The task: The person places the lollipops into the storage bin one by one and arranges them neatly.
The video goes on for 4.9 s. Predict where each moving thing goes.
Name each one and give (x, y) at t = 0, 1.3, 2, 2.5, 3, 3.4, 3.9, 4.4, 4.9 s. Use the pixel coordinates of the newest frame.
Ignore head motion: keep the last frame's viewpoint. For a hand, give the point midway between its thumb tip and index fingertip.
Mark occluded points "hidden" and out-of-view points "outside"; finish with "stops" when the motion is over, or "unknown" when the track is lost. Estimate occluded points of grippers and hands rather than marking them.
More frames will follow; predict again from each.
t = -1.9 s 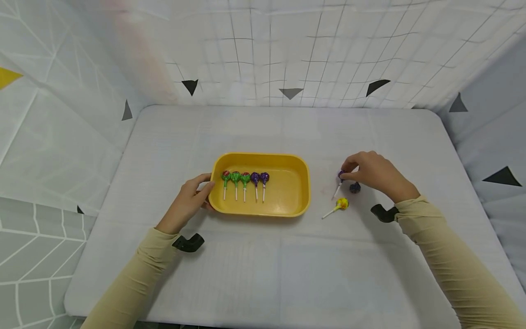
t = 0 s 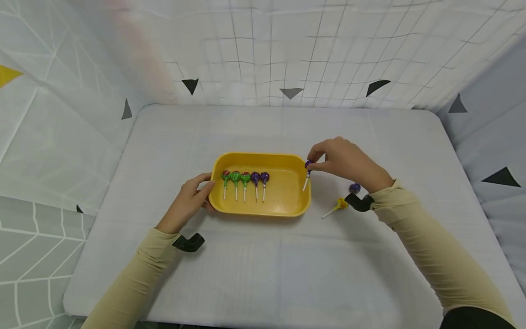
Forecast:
purple lollipop: (307, 175) (275, 188) stops
right hand: (313, 168) (279, 178) (277, 177) (276, 179) (275, 178) (275, 178) (275, 174) (288, 168) (321, 169)

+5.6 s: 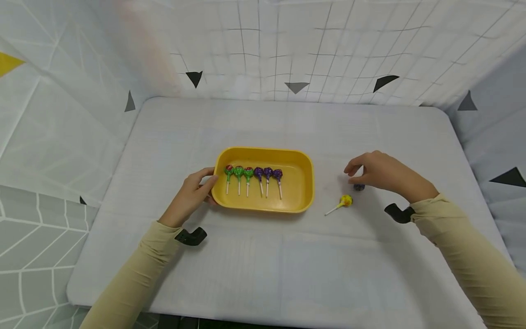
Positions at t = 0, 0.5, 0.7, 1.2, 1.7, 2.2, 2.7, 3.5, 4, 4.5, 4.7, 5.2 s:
purple lollipop: (359, 186) (361, 183) (361, 182) (366, 193) (365, 194) (360, 195) (359, 195) (354, 186) (336, 177) (313, 176) (308, 175) (298, 176)
right hand: (352, 180) (363, 183) (363, 182) (364, 181) (363, 188) (364, 191) (364, 191) (359, 181) (342, 171) (320, 169) (315, 169) (305, 171)

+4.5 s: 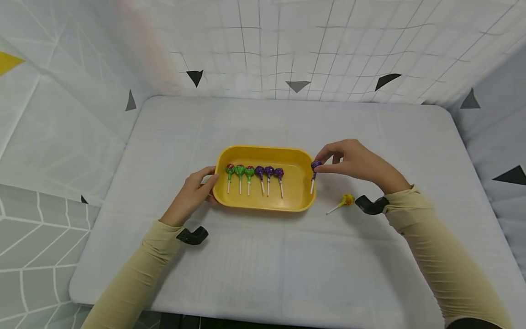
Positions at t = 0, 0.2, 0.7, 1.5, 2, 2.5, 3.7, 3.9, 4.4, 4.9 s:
purple lollipop: (315, 175) (310, 174) (301, 176) (289, 183) stops
right hand: (321, 168) (316, 168) (306, 170) (294, 175) stops

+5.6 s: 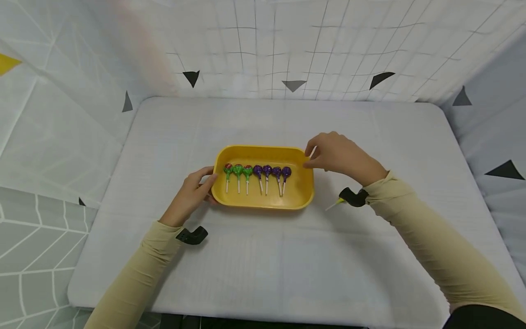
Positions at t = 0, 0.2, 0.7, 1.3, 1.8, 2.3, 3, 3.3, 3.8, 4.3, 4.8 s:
yellow lollipop: (338, 202) (338, 202) (338, 202) (341, 202) (343, 202) (341, 198) (330, 189) (325, 183) (313, 178) (304, 178) (294, 179)
right hand: (311, 164) (322, 167) (343, 180) (348, 198) (344, 196) (341, 193) (336, 184) (331, 179) (320, 172) (310, 172) (301, 174)

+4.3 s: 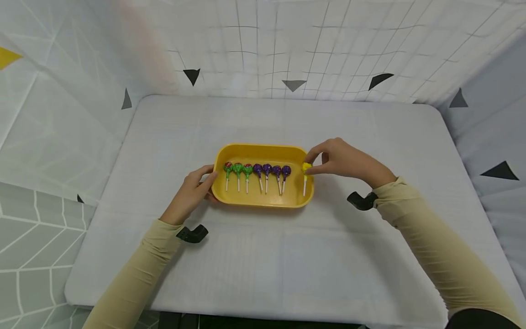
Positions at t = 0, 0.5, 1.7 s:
yellow lollipop: (306, 175) (296, 178) (295, 181)

